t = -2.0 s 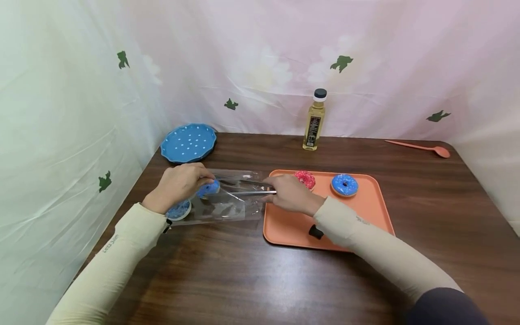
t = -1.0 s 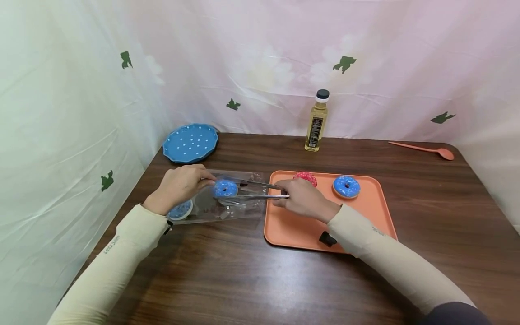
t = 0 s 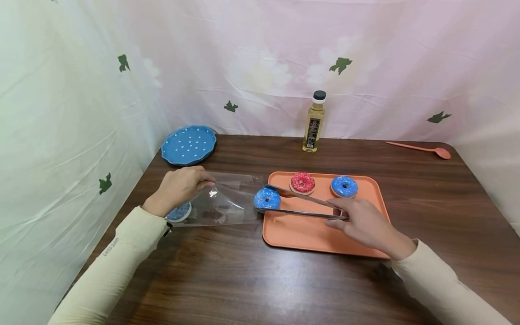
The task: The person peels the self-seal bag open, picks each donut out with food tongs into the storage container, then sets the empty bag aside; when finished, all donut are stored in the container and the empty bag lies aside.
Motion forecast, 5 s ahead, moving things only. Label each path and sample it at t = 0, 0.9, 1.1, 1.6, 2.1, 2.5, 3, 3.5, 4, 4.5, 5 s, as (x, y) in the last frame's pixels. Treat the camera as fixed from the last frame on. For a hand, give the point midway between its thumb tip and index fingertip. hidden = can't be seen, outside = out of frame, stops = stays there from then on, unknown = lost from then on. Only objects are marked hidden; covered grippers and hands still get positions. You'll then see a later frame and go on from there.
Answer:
metal food tongs: (304, 205) (331, 214) (338, 219) (348, 226) (347, 224) (345, 217) (312, 198) (278, 196) (263, 195) (233, 195) (222, 194)
blue sprinkled donut with tan base: (266, 200) (289, 209) (294, 213) (302, 220) stops
right hand: (331, 218) (357, 227) (364, 231) (376, 239) (374, 235) (373, 228) (340, 210) (301, 202) (281, 200) (256, 194) (241, 193)

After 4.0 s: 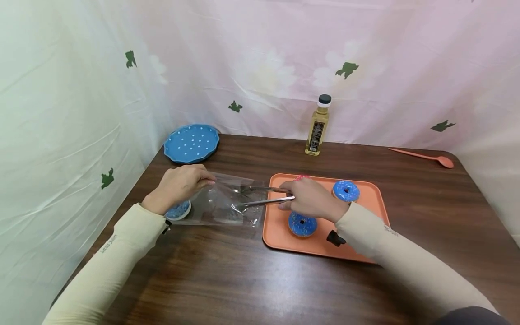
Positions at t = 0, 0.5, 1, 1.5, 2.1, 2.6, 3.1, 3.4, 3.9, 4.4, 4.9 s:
metal food tongs: (265, 196) (235, 195) (224, 194) (216, 194) (244, 194) (261, 192) (249, 194) (245, 198) (262, 192) (280, 194) (308, 198)
blue sprinkled donut with white base: (178, 209) (178, 209) (178, 209) (179, 206) (207, 202) (222, 202) (215, 207) (215, 207) (227, 199) (244, 197) (267, 194)
right hand: (283, 202) (258, 195) (243, 194) (237, 193) (268, 193) (285, 195) (275, 198) (269, 198) (282, 193) (308, 201) (336, 209)

